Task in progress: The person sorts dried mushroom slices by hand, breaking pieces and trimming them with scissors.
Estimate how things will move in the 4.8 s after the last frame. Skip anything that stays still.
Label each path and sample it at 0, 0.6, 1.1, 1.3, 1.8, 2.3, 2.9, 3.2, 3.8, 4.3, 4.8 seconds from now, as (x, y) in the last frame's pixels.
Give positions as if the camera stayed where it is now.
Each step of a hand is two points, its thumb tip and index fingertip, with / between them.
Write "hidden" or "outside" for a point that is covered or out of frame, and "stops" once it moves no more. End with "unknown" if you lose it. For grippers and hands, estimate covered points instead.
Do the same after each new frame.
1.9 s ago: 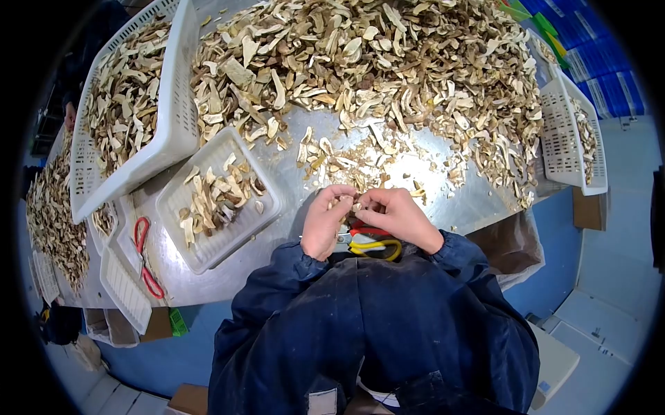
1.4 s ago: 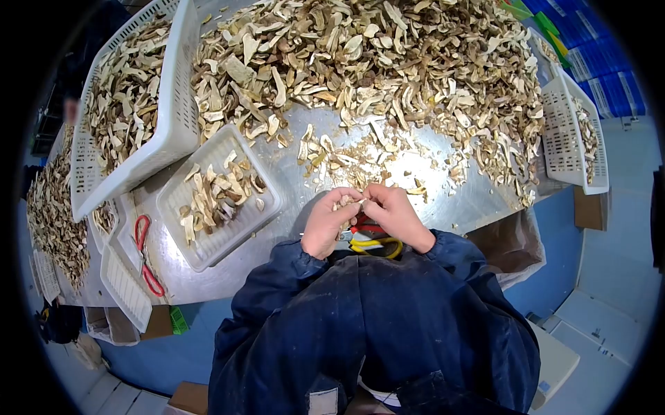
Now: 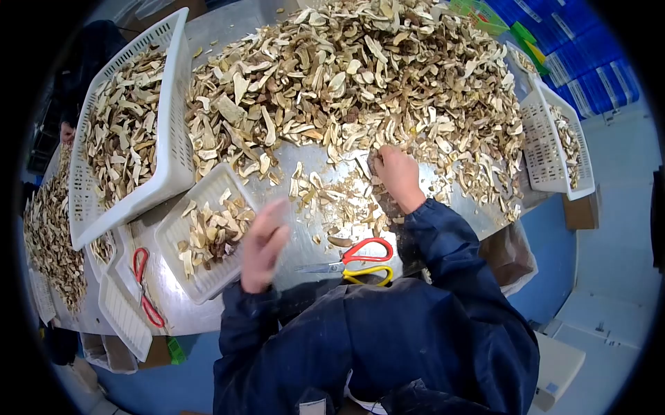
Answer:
red and yellow handled scissors: (347, 267) (347, 267) (347, 267) (347, 267) (347, 267) (347, 267) (347, 267) (347, 267) (347, 267) (351, 266) (386, 248)
gray-brown dried mushroom slice: hidden (354, 165) (344, 223) (339, 222) hidden hidden hidden hidden hidden hidden hidden
dark-edged dried mushroom slice: hidden hidden hidden hidden (351, 130) (334, 220) (351, 227) hidden hidden hidden hidden
round pale mushroom slice: hidden hidden hidden hidden hidden (352, 133) (352, 133) (352, 133) (317, 214) (286, 223) (336, 223)
left hand: (286, 227)/(284, 202) (326, 210)/(337, 202) (354, 239)/(356, 239) (344, 237)/(347, 237) (316, 216)/(324, 213) (328, 204)/(340, 205) (349, 234)/(351, 242) (323, 219)/(334, 216) (313, 209)/(325, 200) (294, 229)/(300, 210) (341, 233)/(348, 233)
right hand: (376, 160)/(382, 159) (369, 175)/(376, 175) (346, 225)/(355, 234) (343, 216)/(350, 235) (359, 138)/(361, 135) (342, 212)/(346, 224) (347, 214)/(353, 232) (348, 152)/(359, 160) (356, 208)/(354, 197) (372, 272)/(355, 251) (382, 273)/(390, 233)

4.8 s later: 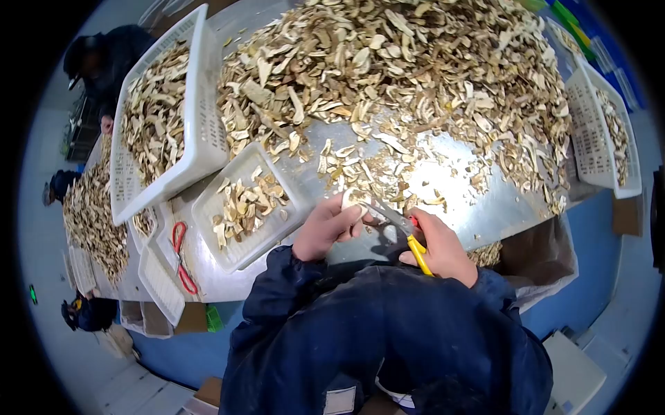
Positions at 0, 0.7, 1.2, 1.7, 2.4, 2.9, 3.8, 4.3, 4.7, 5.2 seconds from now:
red and yellow handled scissors: (407, 229) (423, 229) (432, 224) (490, 175) (479, 167) (461, 190) (484, 182) stops
round pale mushroom slice: (353, 200) (382, 201) hidden hidden hidden hidden hidden hidden hidden hidden
long white mushroom slice: (389, 141) (389, 141) (389, 141) (391, 144) (413, 127) (407, 148) hidden hidden hidden hidden
curved cream mushroom slice: hidden hidden hidden hidden hidden hidden hidden (425, 119) (409, 144) (408, 151)
left hand: (357, 210)/(367, 210) (382, 207)/(373, 223) (319, 213)/(322, 216) (397, 153)/(398, 144) (431, 130)/(437, 126) (429, 159)/(426, 154) (431, 140)/(424, 136) (424, 127)/(422, 114) (411, 145)/(407, 141) (384, 139)/(393, 130)
right hand: (401, 256)/(413, 214) (416, 253)/(427, 223) (424, 236)/(433, 219) (488, 172)/(481, 158) (473, 169)/(465, 160) (454, 203)/(465, 184) (480, 182)/(470, 170) stops

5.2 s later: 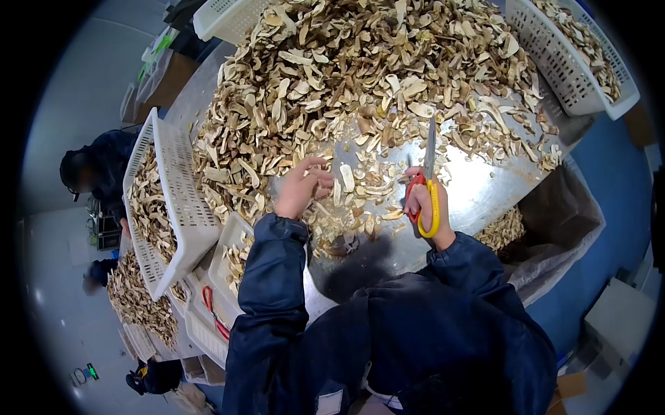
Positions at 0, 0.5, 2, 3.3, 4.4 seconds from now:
red and yellow handled scissors: (427, 179) (426, 180) (430, 177) (427, 177) (368, 224)
left hand: (318, 178)/(325, 164) (335, 171)/(333, 165) (297, 140)/(301, 139) (310, 146)/(310, 140) (273, 241)/(275, 237)
right hand: (417, 183)/(408, 173) (417, 184)/(407, 173) (418, 184)/(411, 173) (416, 184)/(408, 173) (360, 244)/(362, 209)

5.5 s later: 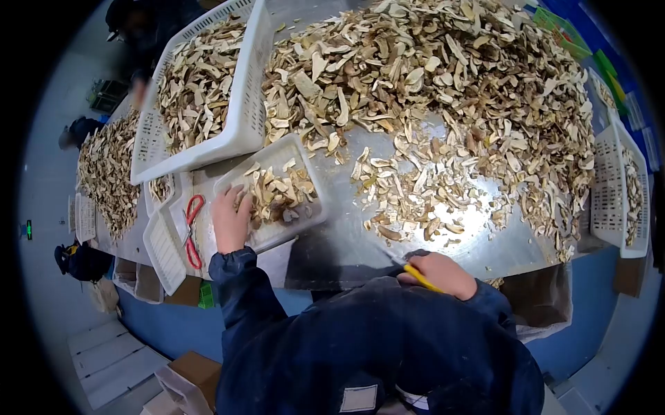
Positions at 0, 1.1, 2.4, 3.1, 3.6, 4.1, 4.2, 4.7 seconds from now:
red and yellow handled scissors: (406, 266) (409, 244) (409, 251) (382, 263) stops
handful of dried mushroom slices: hidden hidden hidden hidden hidden (389, 182) (389, 181) (400, 193)
left hand: (246, 198)/(240, 187) (349, 214)/(352, 197) (369, 225)/(366, 215) (318, 215)/(319, 203) (385, 175)/(398, 159) (387, 185)/(398, 167) (388, 185)/(397, 170) (396, 200)/(409, 184)
right hand: (401, 276)/(415, 268) (390, 268)/(409, 236) (391, 271)/(410, 247) (400, 269)/(399, 253) (431, 147)/(440, 154) (445, 150)/(448, 147) (442, 151)/(446, 148) (409, 186)/(410, 187)

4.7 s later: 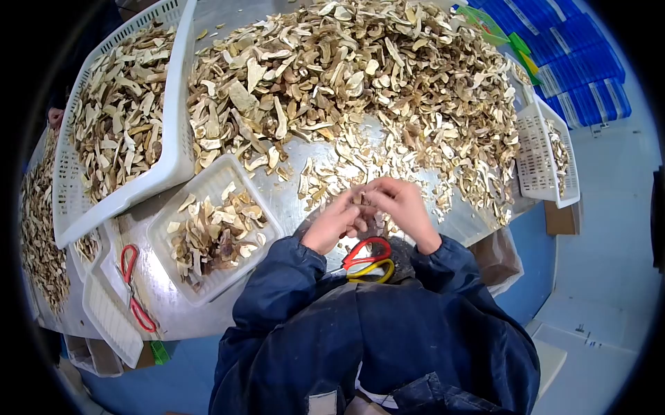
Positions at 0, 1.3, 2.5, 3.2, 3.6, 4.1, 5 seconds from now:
handful of dried mushroom slices: (359, 200) (333, 192) (344, 218) (342, 225) (342, 223) (359, 207) (357, 211)
left hand: (357, 208)/(362, 189) (345, 196)/(344, 180) (347, 197)/(350, 205) (352, 202)/(362, 210) (352, 204)/(366, 196) (357, 204)/(365, 196) (354, 205)/(358, 202)
right hand: (372, 193)/(371, 193) (357, 164)/(359, 163) (406, 150)/(408, 147) (417, 136)/(417, 128) (411, 150)/(410, 163) (368, 207)/(370, 212) (375, 201)/(371, 202)

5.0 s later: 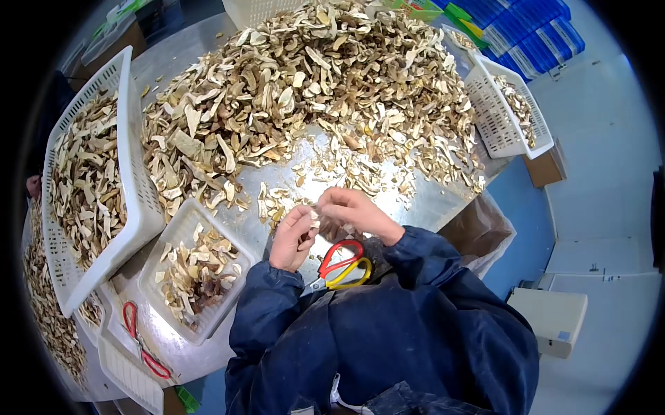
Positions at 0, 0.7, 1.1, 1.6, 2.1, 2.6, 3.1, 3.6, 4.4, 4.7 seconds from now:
handful of dried mushroom slices: (313, 220) (288, 231) (288, 231) (290, 233) (312, 215) (298, 234) (295, 234) (296, 235) (311, 228) (320, 227)
thin pale mushroom slice: hidden hidden hidden (365, 150) (315, 210) hidden hidden hidden hidden hidden
left hand: (308, 216)/(311, 212) (282, 207)/(286, 206) (280, 208)/(287, 205) (284, 209)/(294, 203) (314, 218)/(320, 211) (299, 222)/(299, 214) (297, 220)/(298, 209) (297, 220)/(300, 208) (309, 214)/(310, 216) (329, 234)/(324, 235)
right hand: (326, 206)/(324, 208) (394, 150)/(393, 152) (391, 142)/(389, 145) (367, 144)/(363, 144) (323, 200)/(316, 200) (355, 130)/(360, 125) (374, 137)/(378, 136) (368, 137)/(370, 138) (318, 215)/(317, 223) (325, 222)/(331, 225)

